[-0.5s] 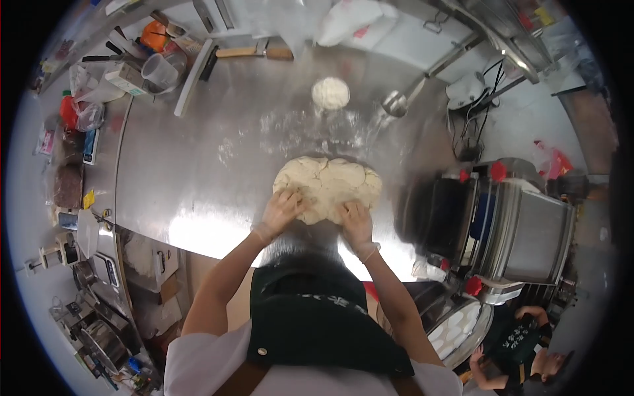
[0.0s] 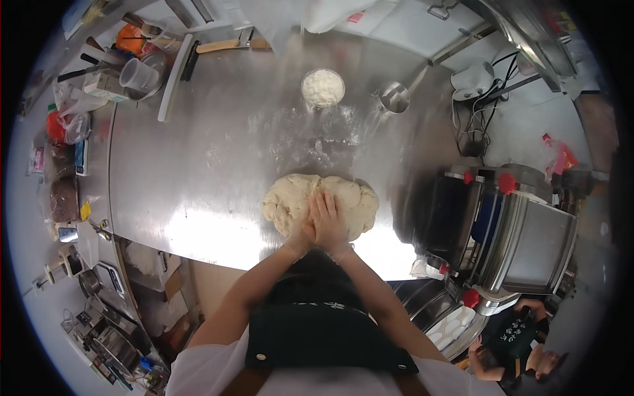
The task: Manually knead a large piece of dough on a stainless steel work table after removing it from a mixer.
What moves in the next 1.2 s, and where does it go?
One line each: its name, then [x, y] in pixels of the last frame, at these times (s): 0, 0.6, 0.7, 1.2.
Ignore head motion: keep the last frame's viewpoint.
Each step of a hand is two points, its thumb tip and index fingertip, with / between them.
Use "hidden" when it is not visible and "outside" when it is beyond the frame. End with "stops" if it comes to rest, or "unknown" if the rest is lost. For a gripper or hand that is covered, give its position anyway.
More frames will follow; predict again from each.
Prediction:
left hand: [327, 227]/[330, 204] [308, 210]/[304, 179] [306, 208]/[302, 177] [302, 196]/[296, 165]
right hand: [303, 223]/[313, 197] [328, 214]/[334, 188] [327, 213]/[333, 187] [404, 257]/[434, 248]

